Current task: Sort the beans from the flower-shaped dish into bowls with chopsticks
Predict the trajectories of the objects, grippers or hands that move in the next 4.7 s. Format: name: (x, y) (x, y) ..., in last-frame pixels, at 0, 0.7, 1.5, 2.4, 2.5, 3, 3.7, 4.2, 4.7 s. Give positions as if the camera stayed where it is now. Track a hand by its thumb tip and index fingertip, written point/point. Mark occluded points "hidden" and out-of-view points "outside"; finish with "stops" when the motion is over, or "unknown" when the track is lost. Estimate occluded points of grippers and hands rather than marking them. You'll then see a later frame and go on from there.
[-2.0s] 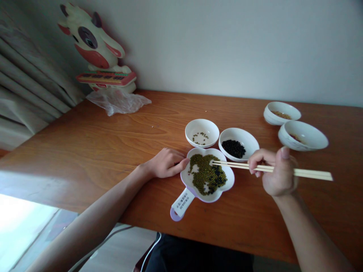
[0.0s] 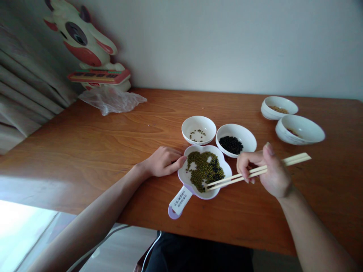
pair of wooden chopsticks: (259, 171) (260, 172) (261, 173) (265, 171) (281, 168) (298, 156) (271, 169) (264, 170) (261, 172)
right hand: (267, 147)/(247, 181) (269, 146)/(249, 181) (267, 148)/(248, 182) (278, 145)/(253, 179) (313, 142)/(264, 174) outside/(298, 157) (285, 141)/(259, 179) (271, 147)/(253, 181) (270, 148)/(249, 182)

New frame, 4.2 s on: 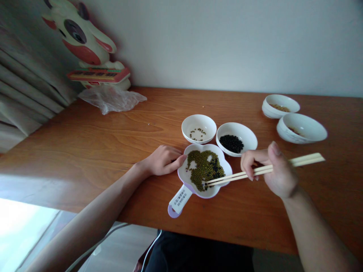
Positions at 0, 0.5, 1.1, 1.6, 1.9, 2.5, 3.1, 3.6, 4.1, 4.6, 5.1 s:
pair of wooden chopsticks: (265, 169) (262, 171) (263, 170) (263, 171) (261, 171) (261, 172) (266, 173) (273, 170) (301, 161) (269, 169) (265, 170)
right hand: (272, 145)/(253, 180) (271, 147)/(250, 181) (270, 145)/(251, 180) (272, 146)/(250, 181) (267, 147)/(249, 181) (270, 145)/(249, 181) (272, 149)/(254, 183) (287, 143)/(260, 179) outside/(294, 160) (280, 139)/(261, 177) (273, 143)/(254, 178)

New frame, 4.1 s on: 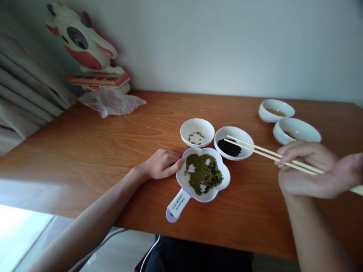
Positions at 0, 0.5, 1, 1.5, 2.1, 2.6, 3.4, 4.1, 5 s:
pair of wooden chopsticks: (295, 164) (266, 172) (261, 173) (259, 175) (260, 175) (257, 176) (259, 175) (303, 157) (264, 175)
right hand: (362, 152)/(289, 163) (275, 143)/(258, 180) (268, 146)/(251, 181) (272, 149)/(248, 185) (268, 151)/(248, 184) (265, 153)/(246, 185) (267, 150)/(249, 184) outside/(303, 160) (280, 151)/(253, 185)

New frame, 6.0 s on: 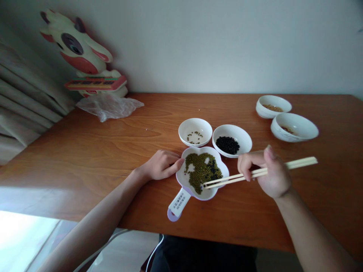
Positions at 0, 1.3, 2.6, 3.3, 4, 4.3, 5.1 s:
pair of wooden chopsticks: (260, 172) (262, 168) (254, 172) (281, 167) (289, 159) (260, 168) (255, 169)
right hand: (268, 148)/(250, 183) (262, 144)/(251, 178) (260, 148)/(243, 181) (308, 141)/(263, 173) (321, 133)/(274, 163) (267, 144)/(248, 176) (265, 146)/(243, 177)

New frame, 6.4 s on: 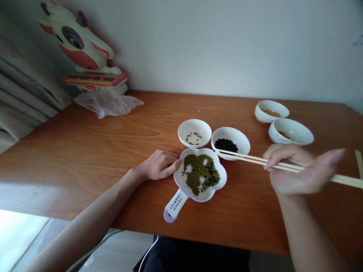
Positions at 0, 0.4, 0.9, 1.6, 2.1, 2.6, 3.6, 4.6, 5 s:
pair of wooden chopsticks: (289, 167) (292, 165) (265, 172) (261, 174) (258, 175) (261, 175) (262, 175) (268, 174) (287, 164)
right hand: (344, 150)/(273, 169) (344, 149)/(277, 163) (280, 146)/(254, 182) (269, 150)/(248, 183) (265, 151)/(247, 183) (265, 154)/(249, 186) (266, 153)/(249, 186) (281, 150)/(254, 184) outside/(289, 169)

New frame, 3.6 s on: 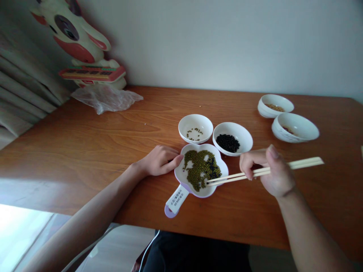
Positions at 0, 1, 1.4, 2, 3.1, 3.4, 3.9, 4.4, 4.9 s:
pair of wooden chopsticks: (265, 171) (273, 170) (293, 159) (266, 165) (262, 166) (265, 166) (266, 166) (267, 166) (298, 159)
right hand: (270, 148)/(252, 182) (288, 145)/(257, 180) outside/(294, 164) (274, 140)/(252, 174) (271, 144)/(249, 174) (273, 143)/(250, 174) (277, 142)/(251, 174) (276, 142)/(252, 175) outside/(292, 163)

